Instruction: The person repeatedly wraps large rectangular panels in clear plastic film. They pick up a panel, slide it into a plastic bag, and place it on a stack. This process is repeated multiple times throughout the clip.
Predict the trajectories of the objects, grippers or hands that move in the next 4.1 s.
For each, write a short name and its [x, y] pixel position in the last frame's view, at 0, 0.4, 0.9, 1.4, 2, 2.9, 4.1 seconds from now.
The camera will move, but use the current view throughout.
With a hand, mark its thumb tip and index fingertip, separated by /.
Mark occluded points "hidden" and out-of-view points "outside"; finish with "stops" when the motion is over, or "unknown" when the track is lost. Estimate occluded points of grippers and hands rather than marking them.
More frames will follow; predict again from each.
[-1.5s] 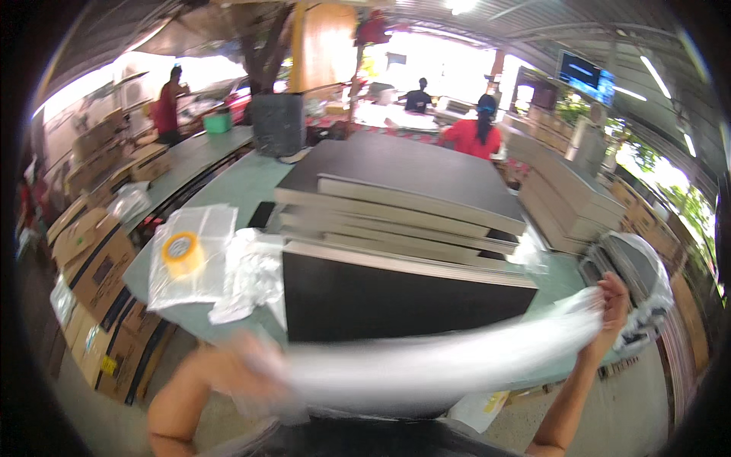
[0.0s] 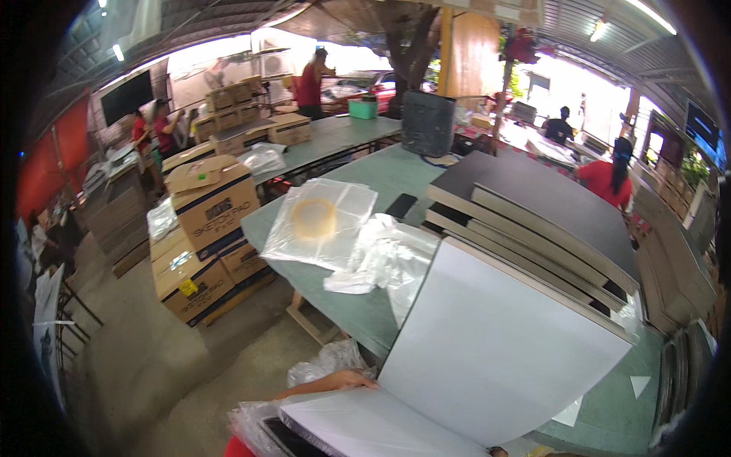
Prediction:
clear plastic bag: [371, 425] [473, 453] stops
black and white panel: [371, 427] [389, 449] stops
clear plastic bag: [328, 362] [333, 356] [368, 348] [459, 381] [479, 377] [445, 379] [461, 391]
left hand: [361, 386]/[358, 380] [364, 432]/[387, 428] [470, 411]/[477, 396] [485, 349]/[473, 350] [465, 328]/[462, 316] [492, 404]/[487, 396] [466, 331]/[476, 341]
right hand: [493, 432]/[493, 427] outside/[477, 454] [438, 433]/[436, 414] [472, 441]/[471, 428] [533, 406]/[528, 414] [503, 389]/[497, 401] outside/[473, 454]

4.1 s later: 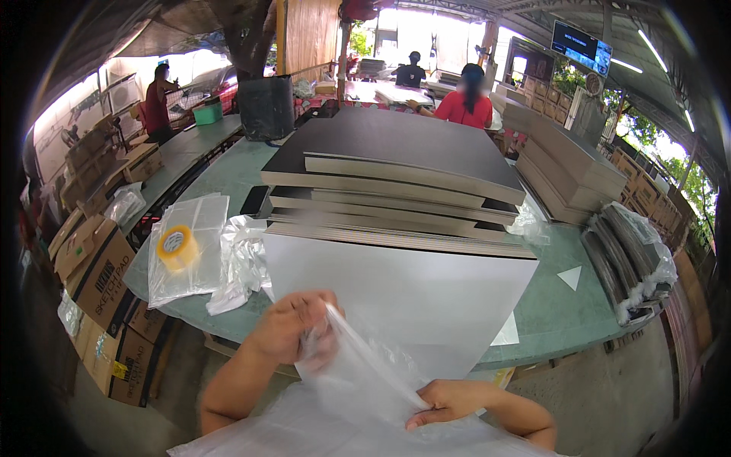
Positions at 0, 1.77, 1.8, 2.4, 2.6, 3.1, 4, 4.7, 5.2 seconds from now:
clear plastic bag: [360, 371] [399, 355] [392, 358] [352, 291] [390, 276] [395, 363] [329, 444] [334, 431] [334, 431]
black and white panel: [397, 308] [397, 308] [397, 308] [397, 308] [393, 312] [393, 367] [323, 448] [334, 435] [328, 430]
clear plastic bag: hidden hidden hidden hidden hidden hidden [263, 264] [262, 264] [262, 222]
left hand: [313, 321]/[331, 327] [281, 377]/[276, 372] [278, 359]/[274, 357] [202, 266]/[195, 240] [253, 273]/[265, 232] [259, 352]/[266, 334] [340, 429]/[350, 415] [294, 300]/[291, 298] [262, 219]/[231, 188]
right hand: [421, 426]/[423, 416] [499, 365]/[493, 355] [493, 382]/[486, 372] [508, 315]/[500, 276] [541, 294]/[533, 255] [509, 346]/[504, 340] [439, 436]/[419, 436] [412, 407]/[409, 409] [417, 400]/[414, 403]

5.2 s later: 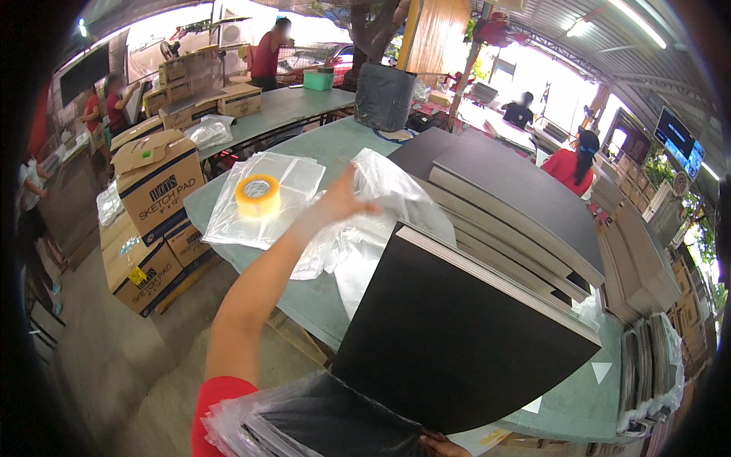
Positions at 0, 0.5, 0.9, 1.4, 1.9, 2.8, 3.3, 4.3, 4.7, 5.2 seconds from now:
black and white panel: [331, 425] [335, 418] outside stops
clear plastic bag: [383, 211] [312, 104] [399, 388] [493, 376] [523, 381] [462, 391] [455, 361] [539, 450] [501, 396] [519, 418]
left hand: [376, 207]/[354, 162] [275, 119]/[269, 122] [405, 416]/[391, 408] [404, 318]/[407, 321] [459, 409]/[444, 405] [282, 286]/[283, 281] [312, 263]/[310, 255] [410, 400]/[402, 401] [358, 313]/[363, 303] [373, 403]/[379, 393]
right hand: [430, 431]/[422, 432] [424, 436]/[420, 437] [414, 424]/[414, 396] [470, 400]/[462, 390] [482, 391]/[469, 400] [487, 394]/[480, 390] [493, 402]/[486, 413] outside outside/[530, 452] [582, 382]/[594, 359]

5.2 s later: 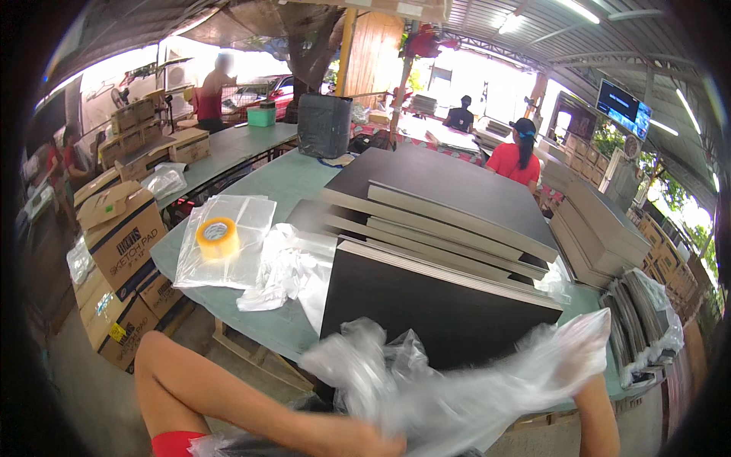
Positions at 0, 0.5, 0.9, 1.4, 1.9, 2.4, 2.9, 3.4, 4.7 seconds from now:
clear plastic bag: [485, 388] [454, 365] [444, 315] [443, 359] [386, 432] [431, 425] [431, 437] stops
black and white panel: [434, 326] [434, 326] [435, 343] [431, 383] [381, 434] [416, 432] [433, 439] stops
clear plastic bag: [360, 366] [360, 366] [360, 366] [360, 366] [360, 366] [360, 366] [373, 385] [388, 379] [406, 370]
left hand: [351, 403]/[355, 394] [318, 397]/[314, 392] [328, 269]/[346, 235] [273, 328]/[301, 291] [301, 400]/[304, 396] [332, 453]/[352, 451] [438, 407]/[449, 393] [370, 331]/[363, 335] [404, 388]/[397, 386]
right hand: [556, 349]/[563, 326] [587, 334]/[596, 314] [562, 341]/[564, 301] [577, 388]/[577, 373] [449, 435]/[445, 432] outside [381, 417]/[371, 407] [415, 422]/[412, 409] [452, 367]/[440, 386]

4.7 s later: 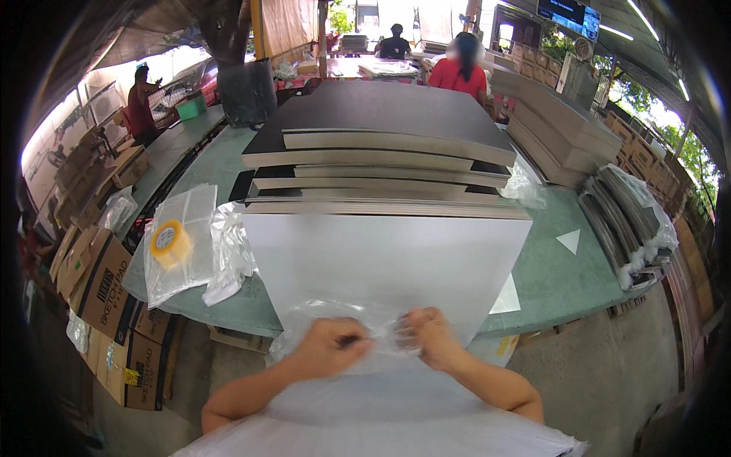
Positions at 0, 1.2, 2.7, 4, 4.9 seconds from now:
clear plastic bag: [348, 334] [396, 340] [423, 270] [370, 299] [372, 253]
left hand: [369, 346]/[362, 345] [357, 328]/[367, 318] [289, 320]/[290, 292] [256, 292]/[260, 281] [247, 261]/[253, 212]
right hand: [414, 312]/[410, 334] [445, 300]/[431, 311] [521, 300]/[523, 274] [499, 347]/[494, 337] [539, 257]/[537, 216]

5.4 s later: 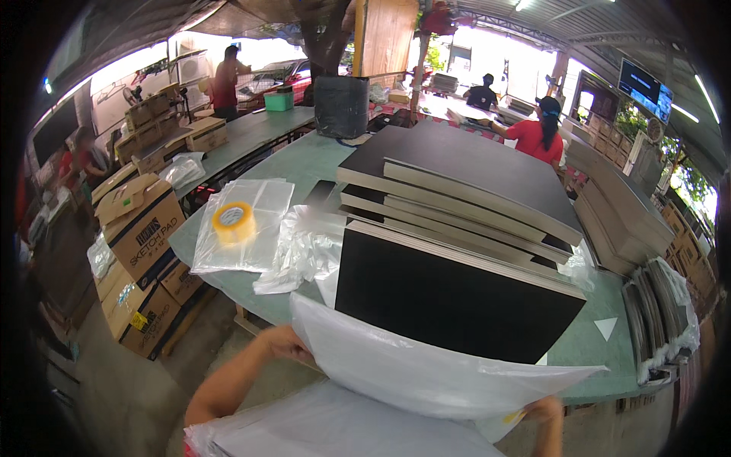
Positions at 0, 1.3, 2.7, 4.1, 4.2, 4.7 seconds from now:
clear plastic bag: [428, 375] [336, 424] stops
black and white panel: [428, 377] [340, 431] [355, 424] [409, 449] stops
clear plastic bag: [323, 246] [333, 250] [283, 304] [442, 345] [446, 350] [436, 389]
left hand: [312, 346]/[323, 336] [344, 301]/[343, 293] [329, 397]/[342, 388] [436, 384]/[427, 381] [432, 392]/[423, 390] [175, 319]/[177, 320]
right hand: [526, 404]/[525, 385] [435, 429]/[434, 429] [438, 419]/[430, 410] [465, 375]/[453, 374] [459, 377]/[448, 375] [574, 352]/[567, 348]

